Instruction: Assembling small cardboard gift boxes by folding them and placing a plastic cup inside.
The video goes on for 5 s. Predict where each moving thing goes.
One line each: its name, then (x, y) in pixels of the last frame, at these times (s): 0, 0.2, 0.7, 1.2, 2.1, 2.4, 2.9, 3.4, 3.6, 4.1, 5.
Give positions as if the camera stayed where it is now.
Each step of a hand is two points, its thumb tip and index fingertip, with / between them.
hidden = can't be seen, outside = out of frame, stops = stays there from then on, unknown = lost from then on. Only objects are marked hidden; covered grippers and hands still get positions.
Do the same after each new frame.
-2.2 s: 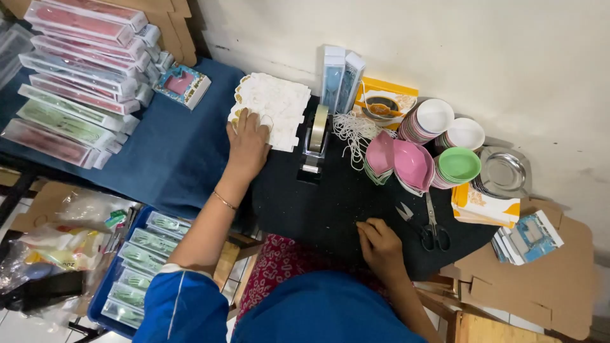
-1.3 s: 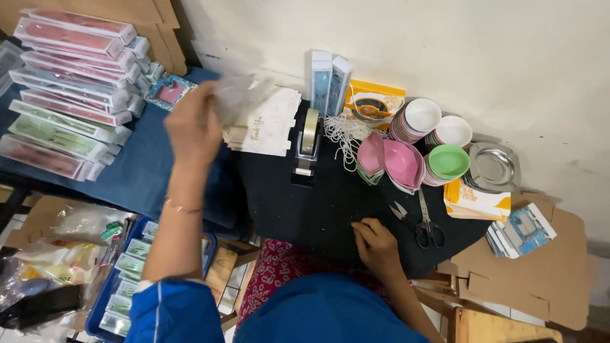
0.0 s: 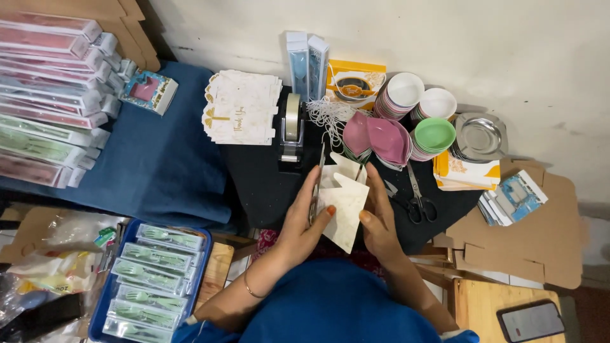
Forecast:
white cardboard gift box: (341, 200) (342, 202) (345, 200) (354, 209) (353, 221) (358, 238) (356, 245) (350, 234) (349, 240) (348, 239) (353, 198)
left hand: (331, 209)/(316, 165) (332, 219)/(293, 164) (336, 231)/(304, 165) (339, 239)/(318, 170) (336, 256)/(325, 175) (335, 270)/(337, 185) (336, 271)/(345, 192) (324, 258)/(335, 184) (325, 253)/(340, 185) (326, 249)/(349, 188) (358, 218)/(331, 179)
right hand: (358, 213)/(372, 165) (372, 209)/(377, 165) (387, 225)/(397, 190) (376, 212)/(381, 195) (417, 228)/(407, 203) (390, 210)/(376, 209) (357, 230)/(361, 227) (416, 227)/(411, 203) (392, 242)/(380, 228) (375, 234)/(383, 201) (368, 228)/(381, 201)

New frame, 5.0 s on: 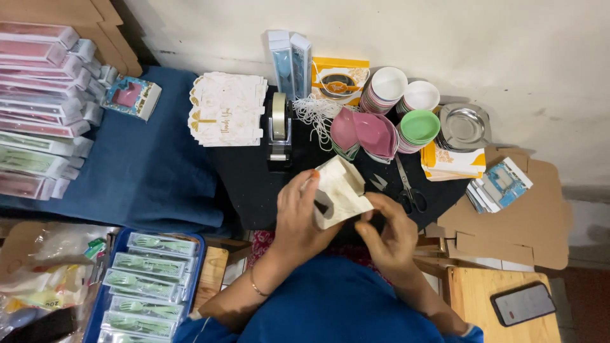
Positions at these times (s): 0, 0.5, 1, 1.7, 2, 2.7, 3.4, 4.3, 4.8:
white cardboard gift box: (339, 193) (339, 218) (333, 203) (336, 206) (338, 199) (346, 220) (345, 201) (340, 222) (339, 217)
left hand: (346, 213)/(316, 176) (344, 240)/(324, 165) (346, 236)/(320, 167) (351, 227)/(330, 188) (351, 219)/(330, 187) (344, 248)/(344, 211) (348, 230)/(344, 194) (332, 249)/(331, 189) (332, 241)/(323, 179)
right hand: (356, 222)/(367, 194) (367, 205)/(364, 199) (349, 221)/(341, 210) (357, 209)/(370, 183) (360, 215)/(386, 188) (347, 262)/(365, 186) (371, 225)/(361, 198) (356, 207)/(357, 204) (347, 209)/(349, 191)

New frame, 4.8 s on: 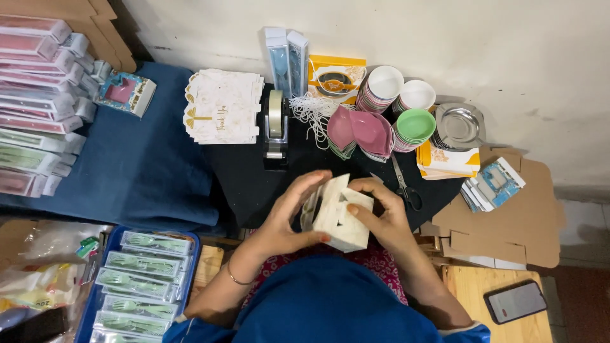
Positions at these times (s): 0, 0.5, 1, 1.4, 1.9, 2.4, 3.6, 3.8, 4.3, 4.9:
white cardboard gift box: (339, 214) (340, 200) (320, 211) (330, 196) (325, 194) (322, 201) (336, 222) (340, 226) (337, 219) (343, 225)
left hand: (333, 238)/(324, 176) (332, 222)/(328, 193) (322, 231)/(313, 185) (322, 215)/(318, 193) (333, 222)/(323, 185) (327, 229)/(328, 197) (321, 251)/(346, 235) (325, 252)/(352, 233) (329, 251)/(341, 202) (337, 251)/(344, 201)
right hand: (347, 206)/(349, 188) (350, 197)/(359, 170) (349, 217)/(350, 193) (348, 211)/(352, 197) (341, 211)/(348, 190) (347, 216)/(343, 201) (350, 202)/(349, 200) (350, 207)/(349, 207) (353, 237)/(354, 221) (370, 244)/(363, 232)

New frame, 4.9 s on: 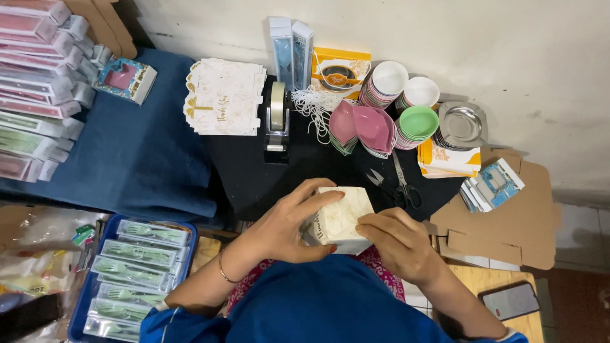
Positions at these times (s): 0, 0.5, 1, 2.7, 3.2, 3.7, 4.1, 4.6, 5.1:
white cardboard gift box: (340, 219) (357, 211) (357, 216) (328, 197) (332, 200) (332, 204) (335, 209) (334, 187) (337, 178)
left hand: (333, 245)/(342, 195) (338, 244)/(353, 197) (343, 245)/(348, 190) outside/(108, 322) unknown
right hand: (367, 239)/(361, 227) (357, 237)/(359, 200) (373, 250)/(353, 199) (349, 205)/(349, 194) (352, 203)/(351, 195) (353, 203)/(350, 196) (369, 200)/(364, 193) (399, 99)/(392, 91) (395, 96)/(393, 95)

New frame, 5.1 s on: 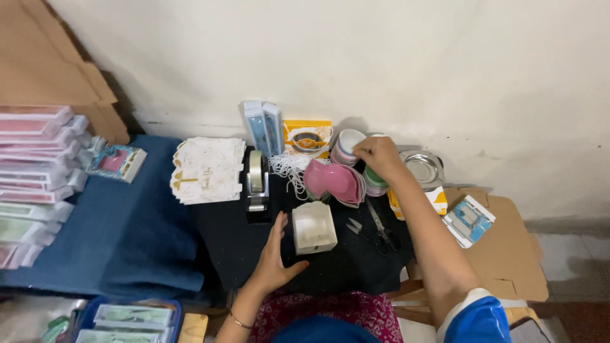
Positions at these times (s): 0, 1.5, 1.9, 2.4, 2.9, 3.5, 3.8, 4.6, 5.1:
small white plastic cup: (350, 143) (307, 334) outside outside outside outside (317, 335) outside outside
small black thread snips: (358, 230) (365, 237) (344, 298) (338, 308) (341, 306) (339, 301) (342, 300) (339, 297) (337, 301)
left hand: (309, 260)/(281, 212) (332, 308)/(313, 265) (339, 320)/(318, 273) (342, 327)/(322, 280) (340, 324)/(319, 279) (342, 328)/(322, 280) (308, 309)/(314, 266) (301, 307)/(325, 283) (301, 311)/(326, 287)
right hand: (355, 152)/(353, 151) (371, 247)/(368, 239) (350, 302)/(339, 279) (343, 315)/(333, 292) (346, 310)/(337, 290) (345, 303)/(334, 292) (350, 305)/(338, 283) (343, 301)/(330, 285) (342, 306)/(329, 290)

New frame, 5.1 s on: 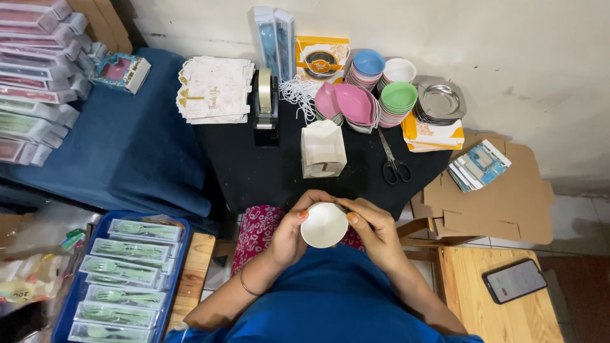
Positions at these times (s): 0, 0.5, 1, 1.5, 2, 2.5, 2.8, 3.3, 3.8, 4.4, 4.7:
left hand: (307, 216)/(333, 199) (308, 213)/(330, 201) (310, 211)/(331, 200) (306, 203)/(327, 202) (307, 203)/(329, 198) (308, 211)/(332, 191) (308, 216)/(331, 196) (301, 201)/(327, 197) (303, 191)/(329, 202) (312, 198)/(334, 201) (318, 211)/(334, 194)

